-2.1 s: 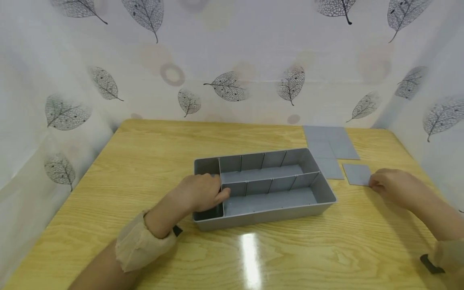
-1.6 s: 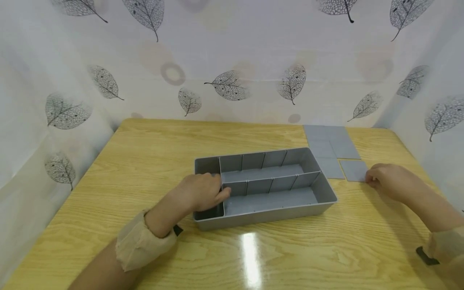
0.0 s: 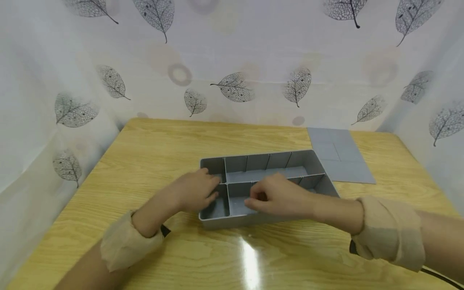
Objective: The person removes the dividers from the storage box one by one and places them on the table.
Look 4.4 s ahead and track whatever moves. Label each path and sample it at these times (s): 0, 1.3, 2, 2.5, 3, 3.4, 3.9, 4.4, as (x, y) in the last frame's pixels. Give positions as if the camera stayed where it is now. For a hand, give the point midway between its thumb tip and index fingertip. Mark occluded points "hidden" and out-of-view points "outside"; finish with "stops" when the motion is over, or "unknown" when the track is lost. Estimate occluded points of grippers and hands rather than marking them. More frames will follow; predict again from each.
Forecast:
gray storage box: (267, 190) (265, 190) (266, 190) (265, 190) (266, 191) (266, 191) (257, 190) (246, 185)
small gray square divider: (228, 203) (229, 198) (229, 193) (225, 184) (228, 162) (282, 132) (342, 149) (333, 187)
left hand: (217, 191) (216, 189) (217, 191) (214, 194) (217, 193) (220, 192) (210, 187) (205, 183)
right hand: (253, 208) (226, 214) (230, 210) (229, 203) (240, 181) (295, 150) (352, 160) (341, 194)

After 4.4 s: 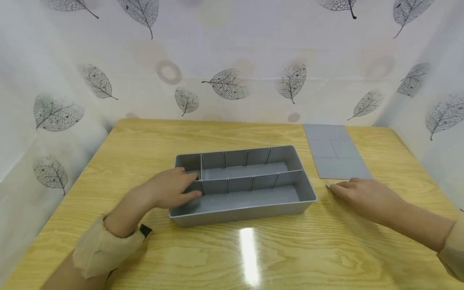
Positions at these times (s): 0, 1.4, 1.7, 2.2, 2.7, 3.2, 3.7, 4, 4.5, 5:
small gray square divider: (202, 168) (202, 168) (202, 168) (202, 168) (202, 168) (191, 168) (190, 164) (189, 162) (188, 159) (189, 157)
left hand: (198, 186) (194, 189) (194, 188) (195, 187) (194, 187) (187, 190) stops
right hand: (339, 193) (335, 201) (335, 202) (330, 182) (245, 174) (205, 176) (202, 175) (201, 172) (200, 168) (200, 173)

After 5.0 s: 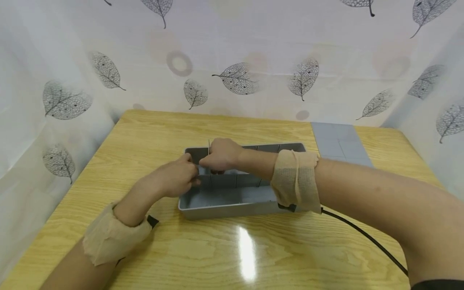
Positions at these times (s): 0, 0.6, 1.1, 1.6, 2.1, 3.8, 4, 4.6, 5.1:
small gray square divider: (210, 151) (207, 150) (209, 151) (209, 150) (216, 136) (384, 198) (384, 203) (381, 199) (372, 194)
right hand: (210, 167) (205, 168) (209, 174) (210, 171) (225, 159) (393, 206) (390, 217) (382, 214) (381, 208)

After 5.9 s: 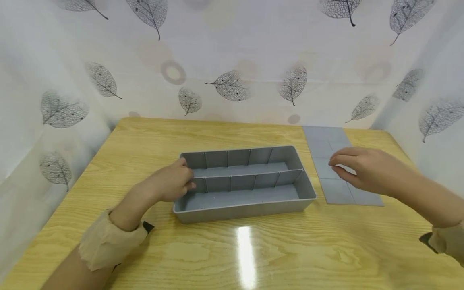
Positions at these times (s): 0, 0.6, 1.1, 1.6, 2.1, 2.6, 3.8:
left hand: (191, 188) (195, 171) (182, 183) (179, 189) stops
right hand: (333, 170) (262, 174) (245, 181) stops

